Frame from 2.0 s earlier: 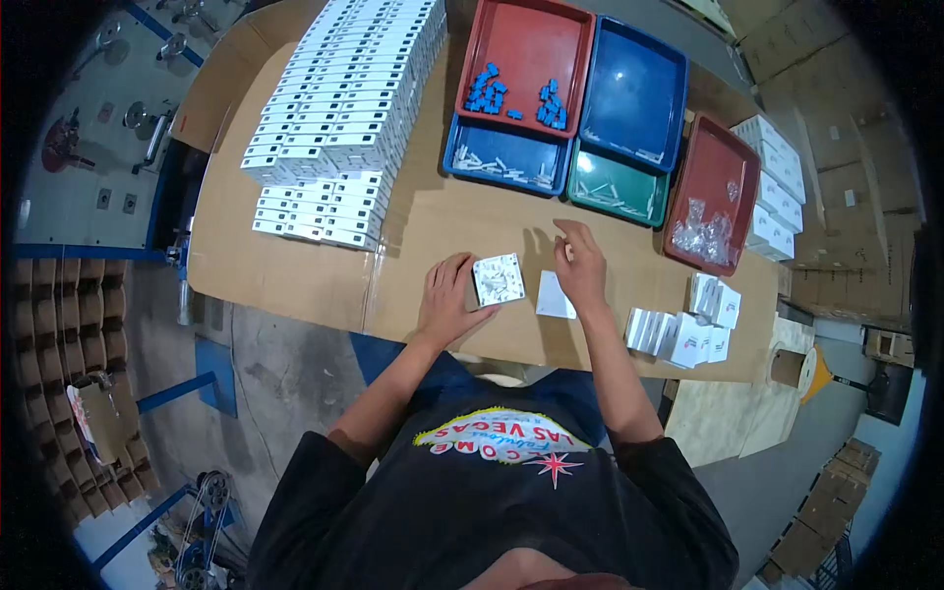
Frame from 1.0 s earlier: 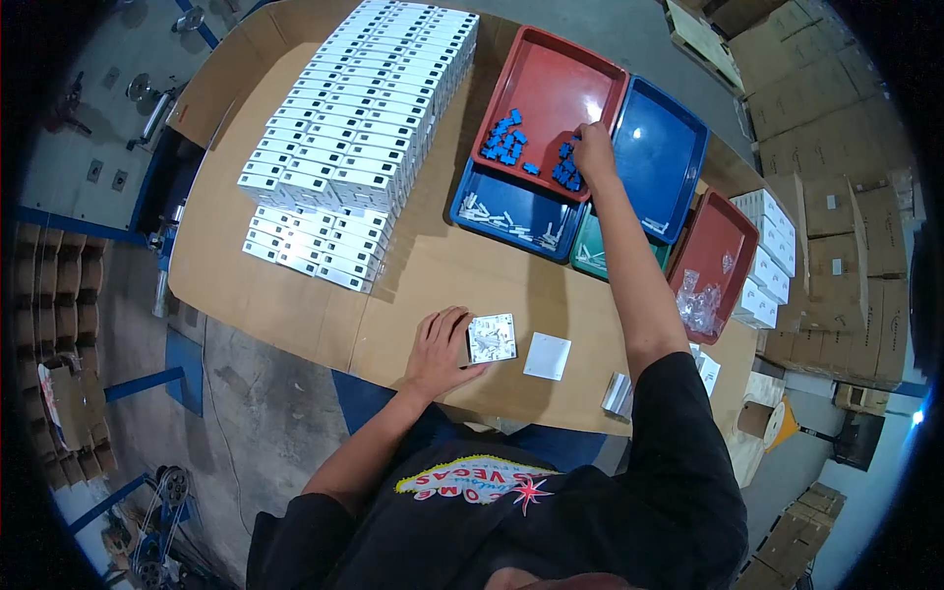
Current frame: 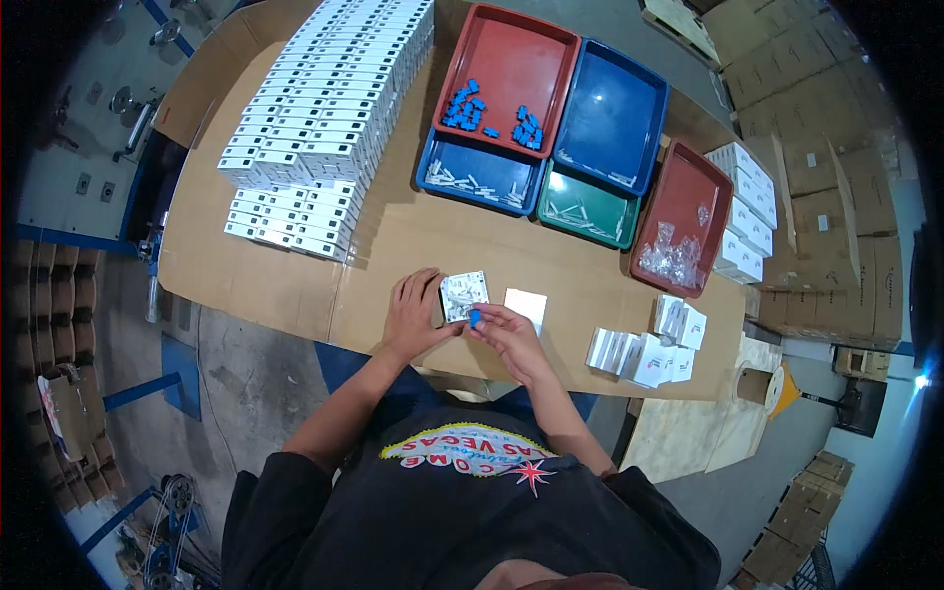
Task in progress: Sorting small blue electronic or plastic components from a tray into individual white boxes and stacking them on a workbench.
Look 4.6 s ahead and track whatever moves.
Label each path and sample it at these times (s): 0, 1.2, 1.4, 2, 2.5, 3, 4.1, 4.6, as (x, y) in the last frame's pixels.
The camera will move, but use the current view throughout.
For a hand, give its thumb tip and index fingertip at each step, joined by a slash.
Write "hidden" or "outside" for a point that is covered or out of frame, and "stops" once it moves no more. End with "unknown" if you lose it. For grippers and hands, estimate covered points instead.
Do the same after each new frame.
small blue plastic connector: (475, 316) (481, 318) (482, 321) (493, 331) (486, 360) (515, 336) (505, 338) (505, 338)
right hand: (480, 325)/(473, 306) (484, 330)/(478, 307) (484, 333)/(479, 310) (493, 342)/(491, 320) (487, 371)/(485, 351) (508, 343)/(510, 328) (495, 343)/(502, 331) (495, 343)/(502, 332)

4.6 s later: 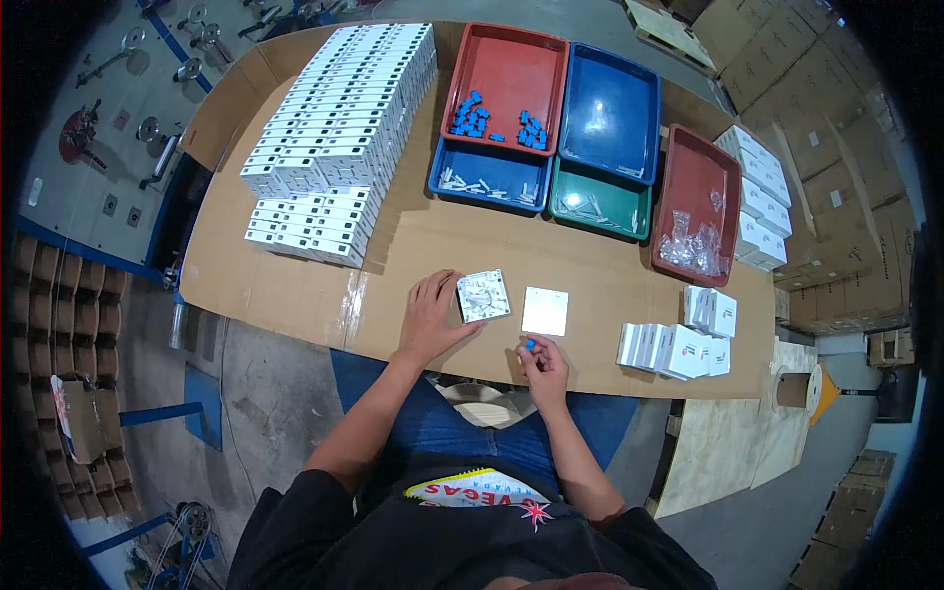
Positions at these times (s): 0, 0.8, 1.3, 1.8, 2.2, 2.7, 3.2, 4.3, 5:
small blue plastic connector: (529, 345) (530, 345) (529, 344) (534, 330) (508, 284) (484, 286) (482, 287) (487, 287) (512, 268)
right hand: (519, 351)/(525, 339) (519, 350)/(525, 338) (519, 351)/(526, 338) (524, 336)/(529, 321) (504, 295)/(506, 270) (479, 299)/(480, 276) (477, 299)/(479, 277) (482, 301)/(484, 276) (514, 280)/(515, 255)

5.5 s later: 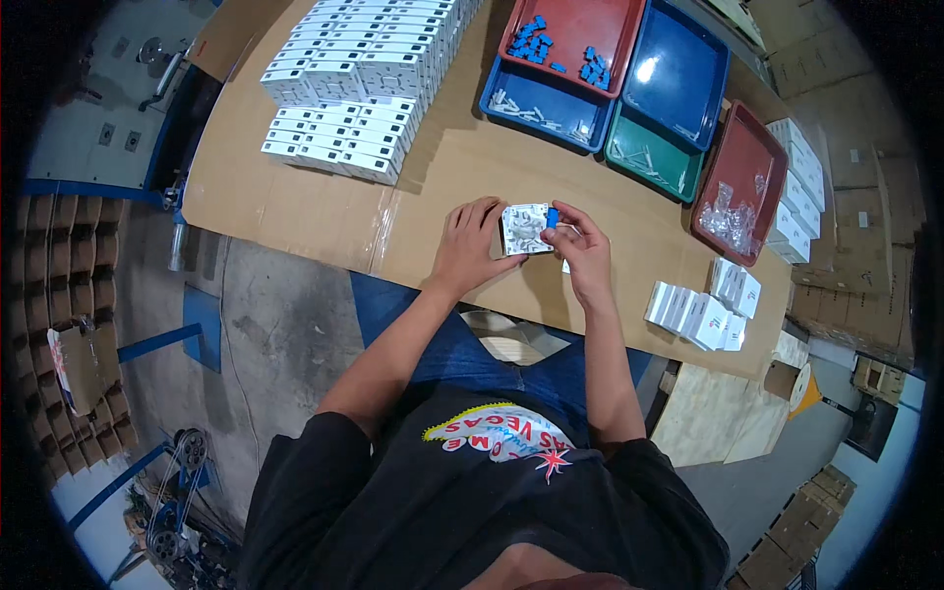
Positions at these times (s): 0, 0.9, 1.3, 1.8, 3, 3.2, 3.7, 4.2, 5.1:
small blue plastic connector: (552, 217) (550, 214) (551, 215) (561, 214) (513, 213) (513, 211) (510, 216) stops
right hand: (548, 233)/(553, 204) (549, 231)/(551, 203) (545, 232)/(550, 202) (549, 228)/(555, 194) (520, 223)/(514, 204) (519, 223)/(515, 204) (516, 224)/(510, 207) stops

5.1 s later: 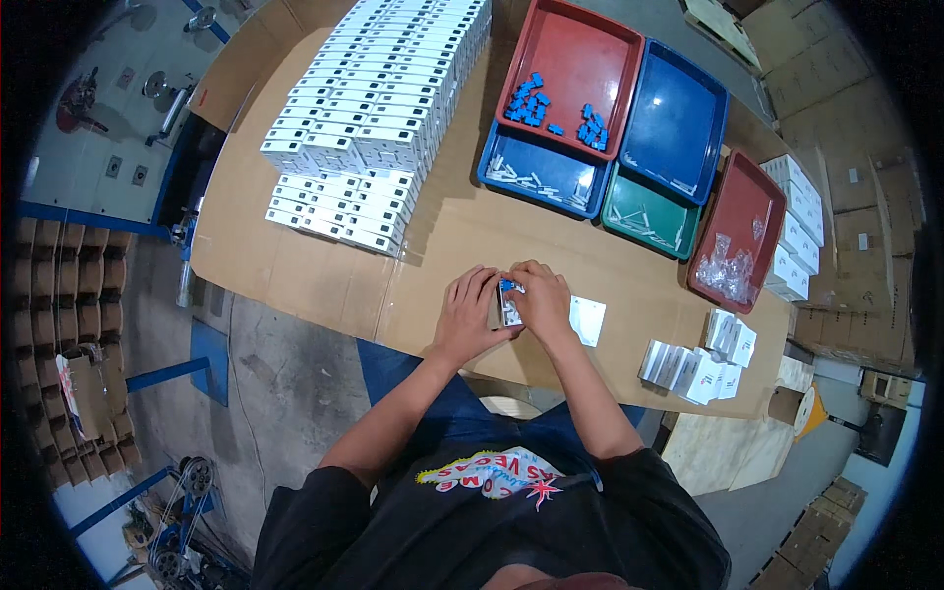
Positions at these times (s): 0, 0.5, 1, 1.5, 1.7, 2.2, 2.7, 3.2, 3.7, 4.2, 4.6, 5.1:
right hand: (511, 295)/(507, 279) (512, 296)/(507, 278) (510, 295)/(507, 279) (510, 295)/(507, 277) (511, 294)/(507, 277) (508, 292)/(505, 277) (510, 294)/(507, 275) (531, 301)/(530, 284) (531, 302)/(531, 285) (526, 304)/(526, 285) (526, 305)/(526, 286) (575, 294)/(580, 275)

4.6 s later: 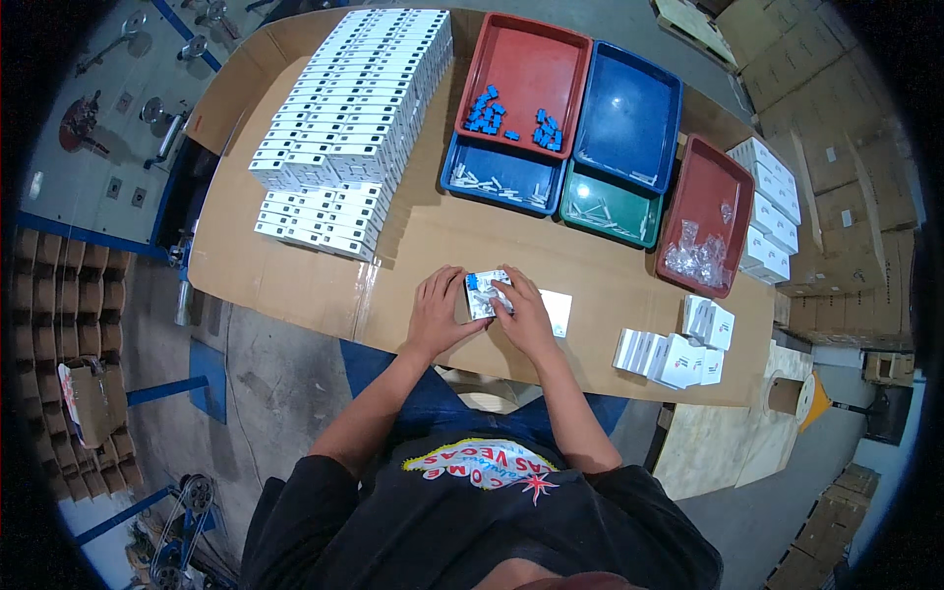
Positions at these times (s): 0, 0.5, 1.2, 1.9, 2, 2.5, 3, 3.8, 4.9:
white square plastic box base: (488, 294) (488, 294) (488, 294) (472, 293) (460, 286) (473, 320) (479, 324) (470, 333) (497, 350)
white square lid with logo: (556, 311) (556, 311) (550, 307) (568, 310) (579, 319) (577, 336) (578, 342) stops
small blue plastic connector: (472, 280) (472, 280) (472, 280) (452, 277) (435, 275) (458, 302) (454, 305) (450, 309) (479, 324)
left hand: (484, 319)/(465, 272) (483, 318)/(465, 270) (486, 313)/(465, 268) (482, 305)/(457, 262) (460, 291)/(428, 260) (453, 305)/(458, 281) (449, 300)/(469, 294) (446, 305)/(468, 299) (466, 316)/(497, 299)
right hand: (495, 301)/(495, 284) (542, 288)/(545, 270) (565, 314)/(578, 291) (576, 307)/(581, 297) (599, 309)/(594, 298) (606, 320)/(574, 298) (611, 324)/(580, 297) (608, 321)/(577, 295) (619, 328)/(579, 297)

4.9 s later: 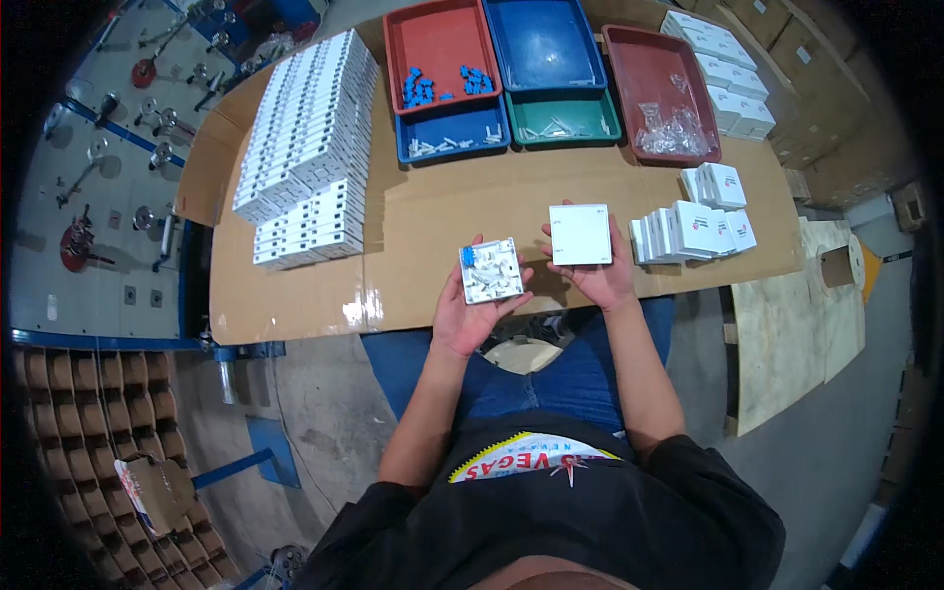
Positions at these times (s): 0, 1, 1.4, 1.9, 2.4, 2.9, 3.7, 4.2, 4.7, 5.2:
white square plastic box base: (491, 271) (487, 271) (494, 271) (491, 277) (486, 278) (486, 274) (480, 272) (474, 281) (466, 276) (476, 262)
white square lid with logo: (581, 235) (501, 282) (567, 240) (510, 273) (507, 275) (503, 277) (502, 280) (502, 282) (495, 277) (481, 267)
left hand: (458, 260)/(484, 234) (447, 260)/(484, 230) (452, 258)/(495, 233) (462, 260)/(497, 234) (465, 260)/(501, 236) (467, 260)/(504, 239) (465, 262)/(499, 237) (484, 278)/(495, 255) (479, 277)/(488, 263) (464, 273)/(469, 254)
right hand: (617, 216)/(564, 203) (501, 311)/(520, 233) (569, 249)/(569, 202) (513, 309)/(496, 261) unknown

